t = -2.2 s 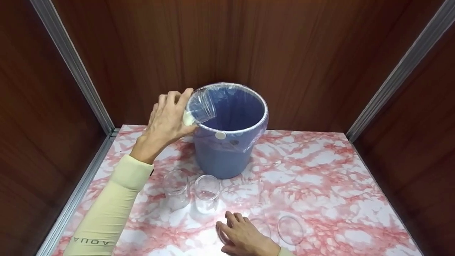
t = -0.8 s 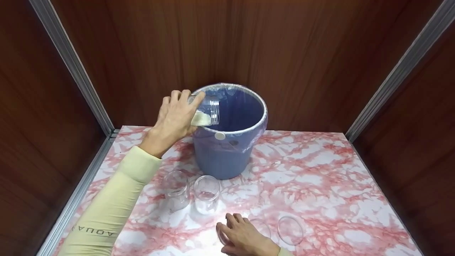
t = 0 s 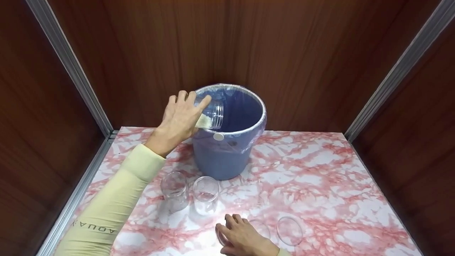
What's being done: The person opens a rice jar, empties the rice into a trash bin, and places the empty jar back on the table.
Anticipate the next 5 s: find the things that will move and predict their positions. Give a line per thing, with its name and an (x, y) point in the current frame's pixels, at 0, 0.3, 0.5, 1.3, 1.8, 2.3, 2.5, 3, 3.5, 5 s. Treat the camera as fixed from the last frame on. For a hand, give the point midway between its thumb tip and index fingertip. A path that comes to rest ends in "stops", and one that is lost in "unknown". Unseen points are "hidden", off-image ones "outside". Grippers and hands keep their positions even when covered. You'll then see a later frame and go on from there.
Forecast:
clear plastic rice jar: (204, 112) (205, 112) (206, 112) (208, 111) (209, 110) (215, 111) (215, 111) (218, 112) (220, 111) (223, 109)
left hand: (206, 111) (207, 111) (207, 111) (208, 108) (209, 107) (214, 106) (215, 107) (217, 108) (220, 110) (233, 104)

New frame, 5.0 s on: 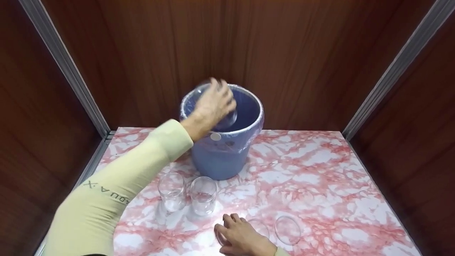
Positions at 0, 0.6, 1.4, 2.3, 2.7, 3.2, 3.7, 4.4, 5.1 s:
clear plastic rice jar: (220, 109) (220, 115) (210, 102) (221, 115) (220, 110) (213, 108) (214, 105) (210, 103) (203, 135)
left hand: (229, 104) (228, 114) (224, 105) (231, 116) (230, 112) (224, 108) (216, 99) (212, 104) (204, 136)

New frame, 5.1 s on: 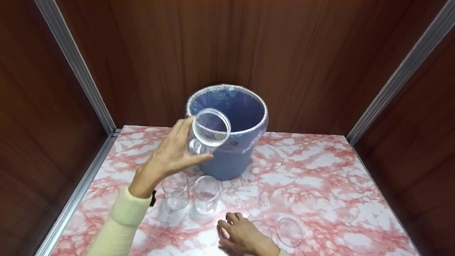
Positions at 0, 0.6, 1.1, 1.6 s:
clear plastic rice jar: (208, 134) (197, 177) (197, 209) hidden
left hand: (209, 135) (202, 177) (203, 207) unknown
right hand: (223, 231) (236, 208) (246, 199) unknown

